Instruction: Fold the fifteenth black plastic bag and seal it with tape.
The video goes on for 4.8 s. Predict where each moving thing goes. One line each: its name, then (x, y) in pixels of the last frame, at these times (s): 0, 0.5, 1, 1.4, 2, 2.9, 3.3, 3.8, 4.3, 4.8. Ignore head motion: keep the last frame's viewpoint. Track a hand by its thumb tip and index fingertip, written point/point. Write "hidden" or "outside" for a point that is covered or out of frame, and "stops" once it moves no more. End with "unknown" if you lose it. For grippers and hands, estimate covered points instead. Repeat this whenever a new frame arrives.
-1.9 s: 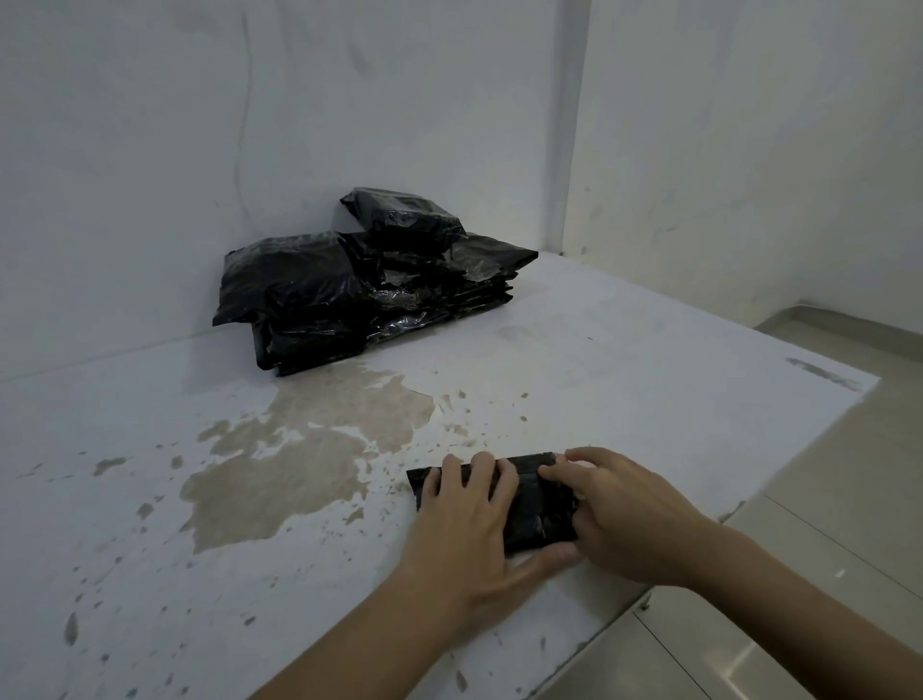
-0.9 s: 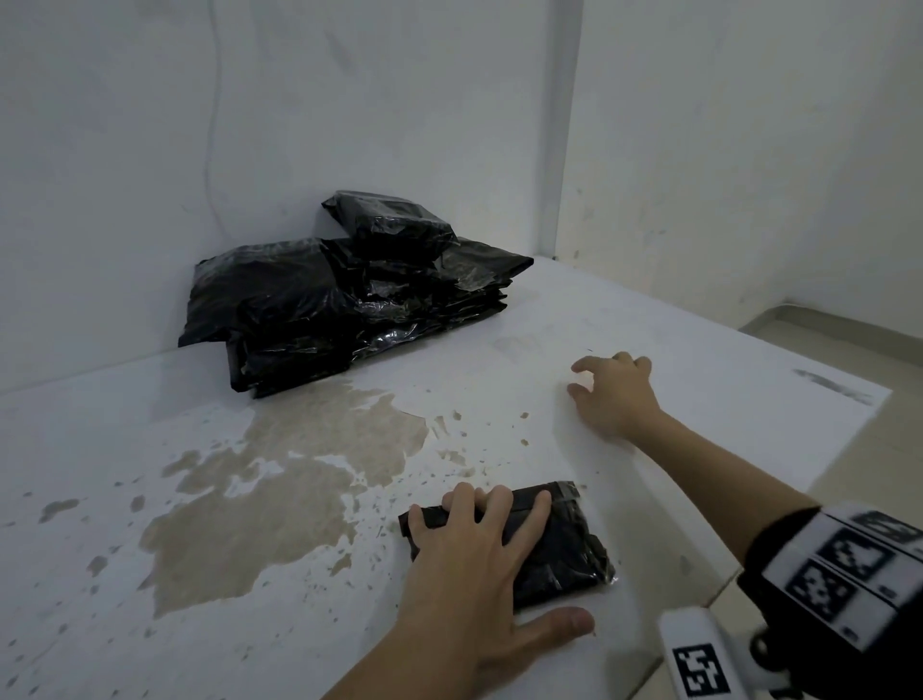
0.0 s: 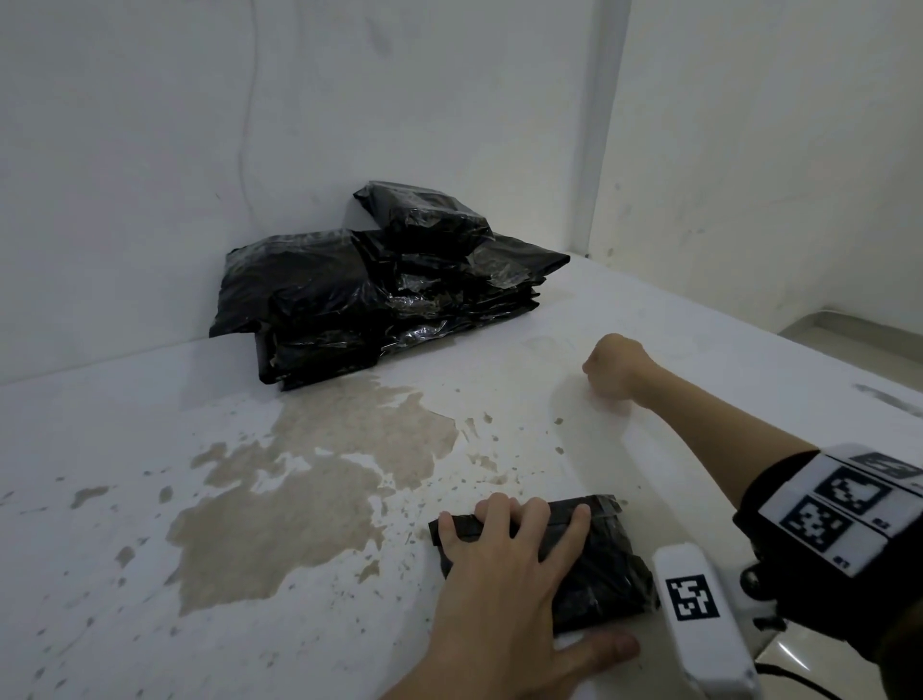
black plastic bag: (548, 566) (547, 566) (550, 566) (547, 559) (555, 583) (550, 588) stops
strip of clear tape: hidden hidden (559, 323) (592, 369) (560, 451) (552, 520) (548, 530) (539, 532) (535, 533) (542, 538)
left hand: (643, 633)/(590, 500) (643, 653)/(596, 499) (626, 592)/(555, 537) (607, 568)/(552, 574) (556, 532)/(500, 524) (450, 482)/(468, 513) (456, 498)/(470, 532) (442, 501)/(451, 545) (440, 499)/(442, 538) (420, 569)/(457, 525)
right hand: (594, 370)/(604, 376) (622, 391)/(623, 396) (590, 312)/(591, 309) (619, 360)/(630, 357) (634, 465)/(629, 443) (639, 497)/(642, 521) (642, 506)/(628, 532) (628, 514)/(646, 543) (613, 508)/(640, 515) (612, 536)/(614, 546)

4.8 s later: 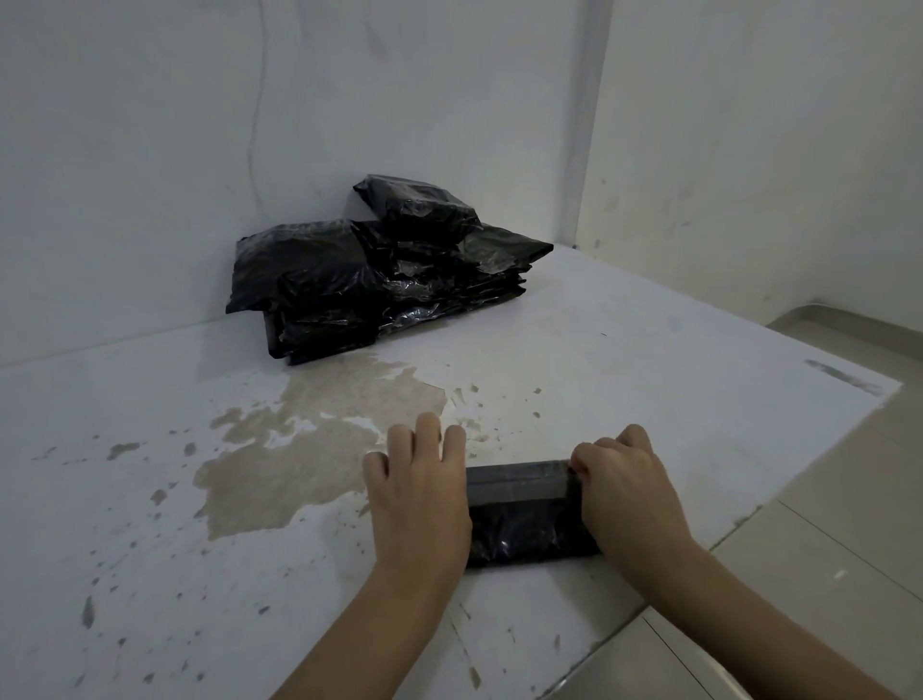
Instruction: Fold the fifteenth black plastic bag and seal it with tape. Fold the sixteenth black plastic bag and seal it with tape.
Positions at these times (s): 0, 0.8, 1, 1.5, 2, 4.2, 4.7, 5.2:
black plastic bag: (516, 514) (510, 512) (501, 511) (517, 504) (501, 502) hidden hidden (312, 239)
strip of clear tape: (516, 482) (503, 474) (491, 469) (526, 471) (497, 468) hidden hidden (328, 237)
left hand: (411, 505)/(443, 470) (481, 476)/(447, 475) (479, 476)/(445, 473) (525, 455)/(442, 464) (456, 493)/(441, 471) unknown
right hand: (578, 483)/(579, 489) (546, 453)/(585, 479) (502, 459)/(566, 476) (557, 453)/(571, 477) (549, 448)/(579, 477) unknown

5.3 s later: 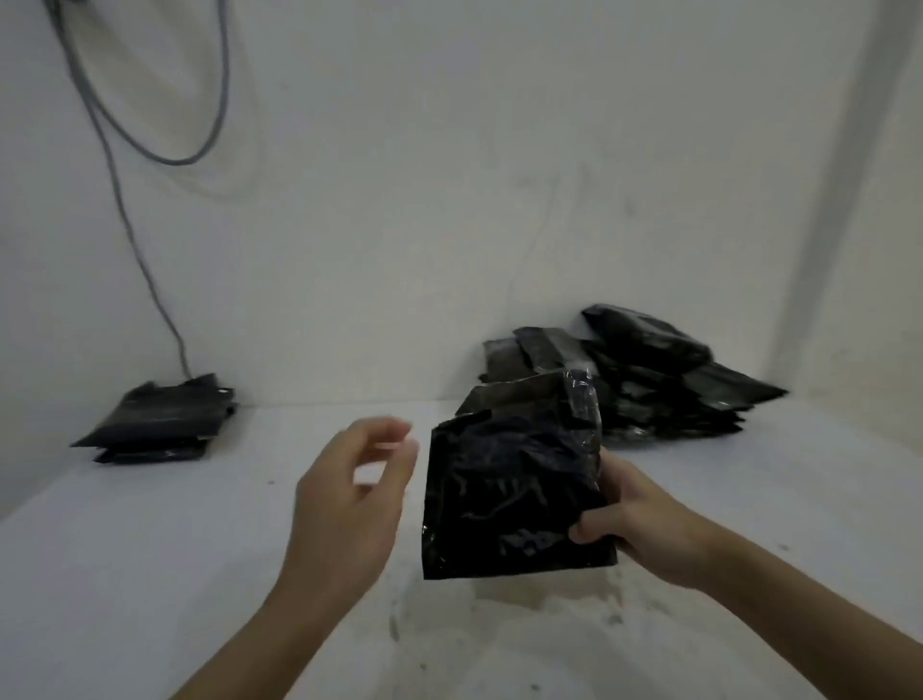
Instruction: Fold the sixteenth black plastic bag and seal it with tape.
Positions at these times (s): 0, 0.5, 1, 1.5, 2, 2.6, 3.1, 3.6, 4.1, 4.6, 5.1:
black plastic bag: hidden (745, 625) (804, 674) (805, 669) (798, 661) (761, 638) (732, 614) (739, 635) (730, 631) (749, 669) (748, 675)

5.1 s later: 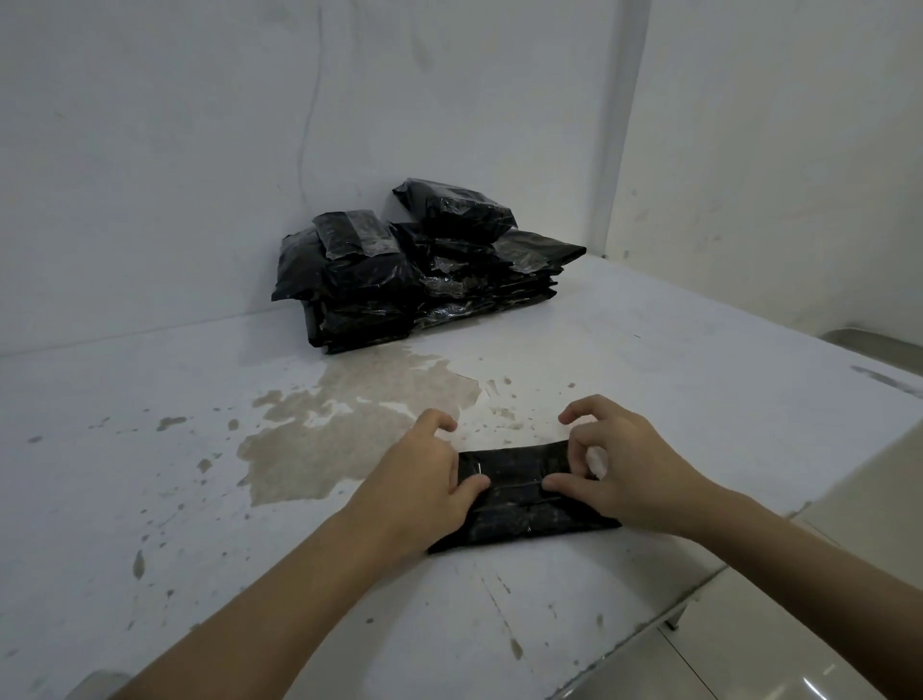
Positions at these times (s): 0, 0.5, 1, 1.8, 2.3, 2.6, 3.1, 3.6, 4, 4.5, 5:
black plastic bag: (516, 497) (518, 499) (518, 502) (537, 469) (553, 456) (553, 458) (547, 452) (532, 449) (527, 450) (530, 450) (534, 431)
left hand: (490, 465)/(450, 486) (475, 480)/(494, 428) (485, 502)/(496, 435) (547, 497)/(547, 435) (562, 435)/(553, 468) (542, 437)/(554, 430) (562, 451)/(572, 401) (542, 445)/(544, 431) (541, 447)/(541, 442) (541, 446)/(541, 446) (542, 447)/(560, 397)
right hand: (540, 481)/(572, 475) (550, 481)/(512, 439) (552, 490)/(513, 435) (601, 470)/(546, 423) (563, 422)/(582, 454) (565, 432)/(568, 429) (633, 341)/(608, 343) (596, 330)/(550, 321) (590, 313)/(564, 325) (608, 302)/(600, 307) (678, 289)/(653, 292)

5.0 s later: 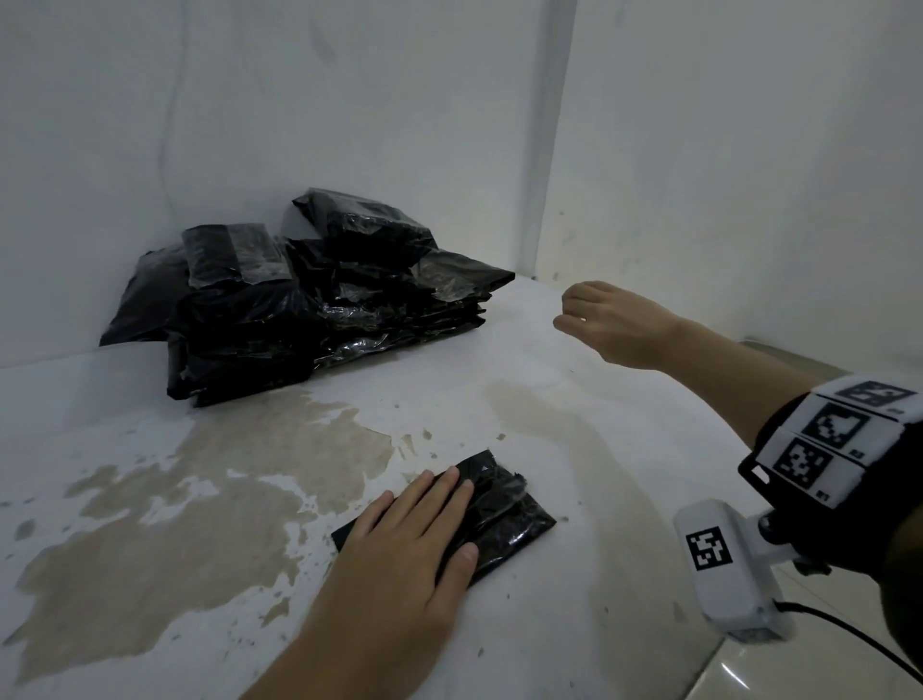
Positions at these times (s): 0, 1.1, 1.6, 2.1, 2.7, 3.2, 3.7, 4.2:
black plastic bag: (450, 528) (450, 530) (472, 552) (475, 559) (475, 559) (475, 559) (470, 557) (471, 552)
strip of clear tape: hidden (451, 331) (425, 376) (464, 458) (477, 524) (476, 532) (475, 541) (475, 548)
left hand: (457, 566)/(485, 469) (484, 527)/(481, 459) (467, 581)/(427, 521) (397, 493)/(421, 517) (405, 523)/(410, 564) (411, 545)/(386, 573) (404, 547)/(388, 570) (425, 595)/(424, 549)
right hand: (612, 323)/(586, 327) (589, 253)/(569, 266) (549, 302)/(534, 315) (550, 396)/(535, 408) (548, 475)/(535, 449) (542, 484)/(554, 445) (540, 488)/(555, 458) (561, 519)/(536, 520)

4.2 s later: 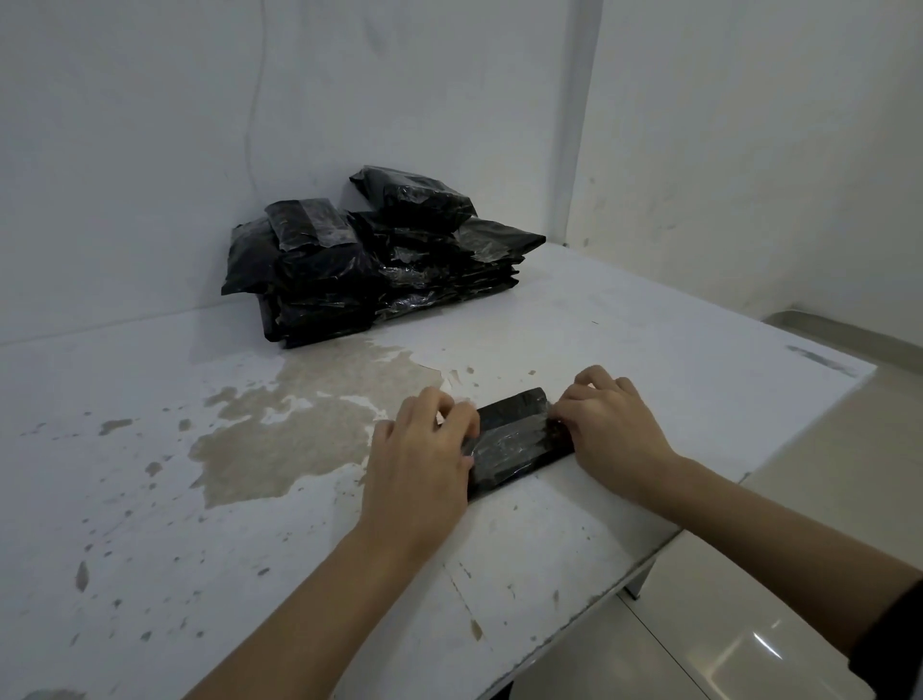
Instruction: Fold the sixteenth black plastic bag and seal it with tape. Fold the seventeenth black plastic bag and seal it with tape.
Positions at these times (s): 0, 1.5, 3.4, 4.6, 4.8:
black plastic bag: (508, 442) (508, 436) hidden (331, 210) (331, 210)
strip of clear tape: (511, 447) (501, 441) hidden (332, 208) (332, 208)
left hand: (473, 475)/(472, 437) (459, 419)/(443, 425) unknown
right hand: (581, 433)/(561, 433) (510, 421)/(556, 440) unknown

